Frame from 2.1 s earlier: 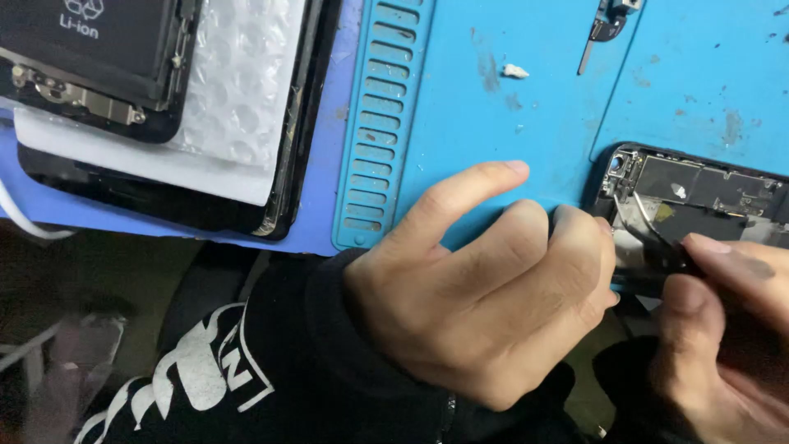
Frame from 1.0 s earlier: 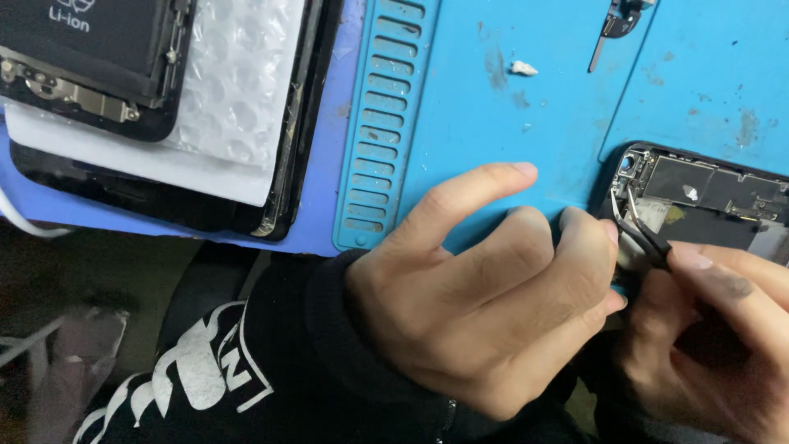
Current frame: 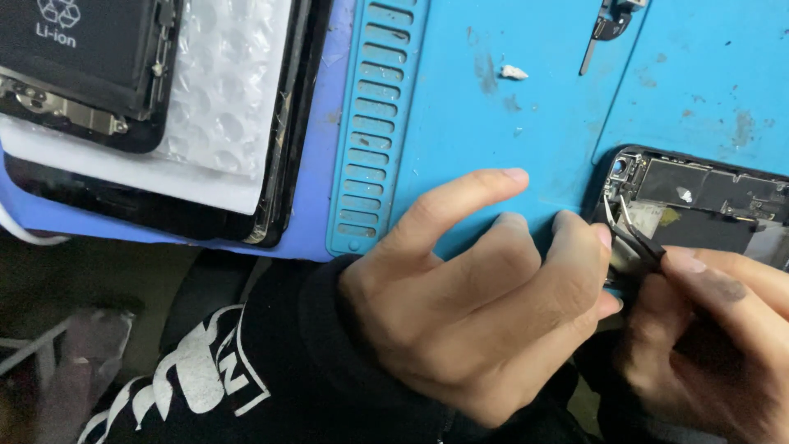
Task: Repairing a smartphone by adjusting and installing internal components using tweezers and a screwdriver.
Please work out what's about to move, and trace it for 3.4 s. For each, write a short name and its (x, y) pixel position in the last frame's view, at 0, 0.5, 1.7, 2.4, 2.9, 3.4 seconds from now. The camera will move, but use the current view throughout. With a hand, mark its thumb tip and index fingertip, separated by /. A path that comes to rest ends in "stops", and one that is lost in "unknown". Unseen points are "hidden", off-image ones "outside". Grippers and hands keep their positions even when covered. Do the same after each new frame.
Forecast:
open smartphone chassis: (721, 229) (725, 227) (731, 219) (760, 237) (673, 233) (751, 258)
curved black tweezers: (648, 249) (655, 249) (705, 255) hidden hidden hidden
left hand: (554, 285)/(553, 262) (558, 282)/(566, 254) (587, 271)/(599, 220) (634, 340)/(666, 312) (702, 374)/(736, 356) (749, 413)/(736, 330)
right hand: (672, 288)/(699, 285) (669, 290)/(693, 287) (729, 267)/(701, 248) unknown

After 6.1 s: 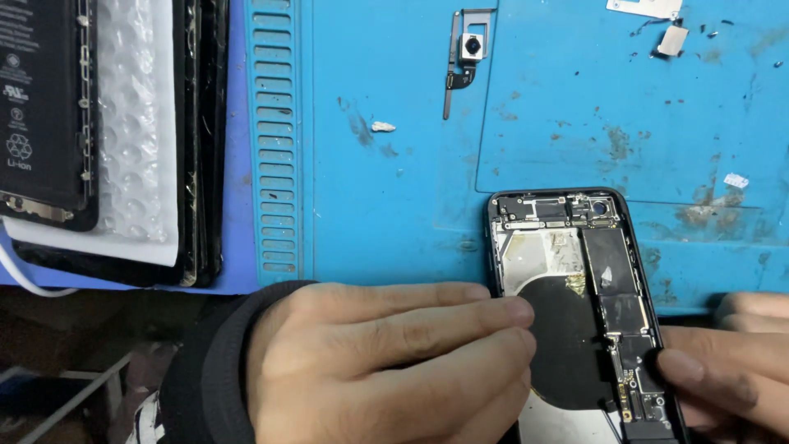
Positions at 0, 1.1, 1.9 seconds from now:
open smartphone chassis: (579, 331) (587, 337) (619, 369)
left hand: (493, 358)/(521, 361) (538, 226)/(569, 190) (538, 265)/(610, 206)
right hand: (662, 404)/(647, 350) (673, 352)/(638, 331) outside

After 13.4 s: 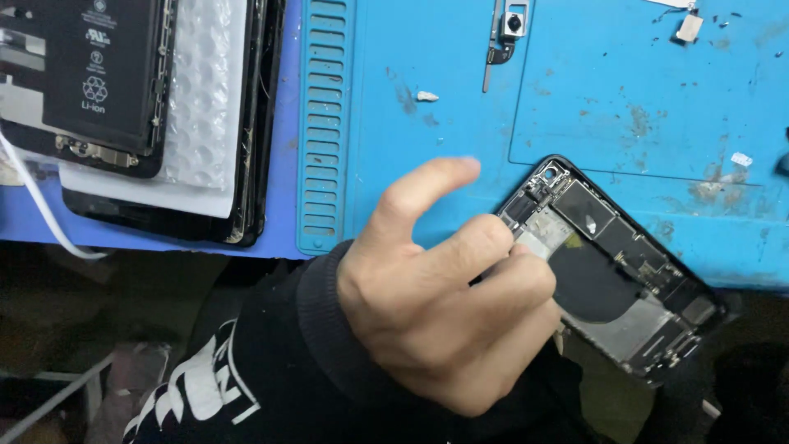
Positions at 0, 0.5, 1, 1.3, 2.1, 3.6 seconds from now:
open smartphone chassis: (607, 269) (623, 223) (613, 228) (609, 227) (606, 230) (636, 229)
curved black tweezers: hidden hidden (645, 223) (632, 209) (620, 207) (748, 132)
left hand: (506, 300)/(486, 312) (533, 279)/(543, 289) (526, 284)/(545, 288) (521, 284)/(540, 291) (521, 288)/(543, 293) (570, 276)/(565, 274)

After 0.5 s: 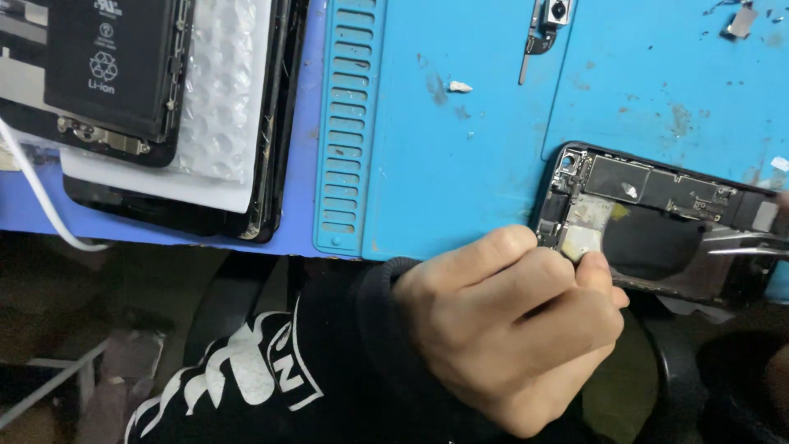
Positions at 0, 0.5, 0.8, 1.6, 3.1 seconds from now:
open smartphone chassis: (660, 226) (648, 231) (643, 229) (639, 233) (674, 233)
curved black tweezers: hidden (662, 223) (651, 209) (641, 207) (773, 132)
left hand: (557, 282)/(567, 292) (548, 287)/(569, 291) (542, 286)/(563, 294) (543, 290)/(567, 296) (597, 280)/(592, 277)

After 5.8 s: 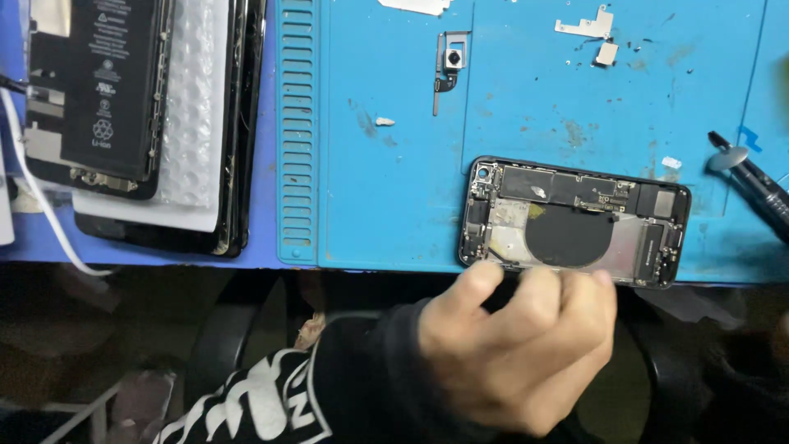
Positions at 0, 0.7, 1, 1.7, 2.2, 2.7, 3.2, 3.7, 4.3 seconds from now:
open smartphone chassis: (573, 222) (546, 294) (529, 292) (559, 267) (554, 248) (539, 250) (536, 258) stops
curved black tweezers: hidden hidden (734, 226) (707, 188) (726, 178) (715, 183) (697, 183) (654, 188) (647, 191)
left hand: (569, 315)/(581, 284) (529, 380)/(520, 378) (471, 330)/(480, 330) (505, 327)/(513, 308) (480, 303)/(496, 291) (494, 313)/(496, 291) (485, 280)/(493, 281) (493, 288)/(495, 279) (481, 276)/(491, 286)

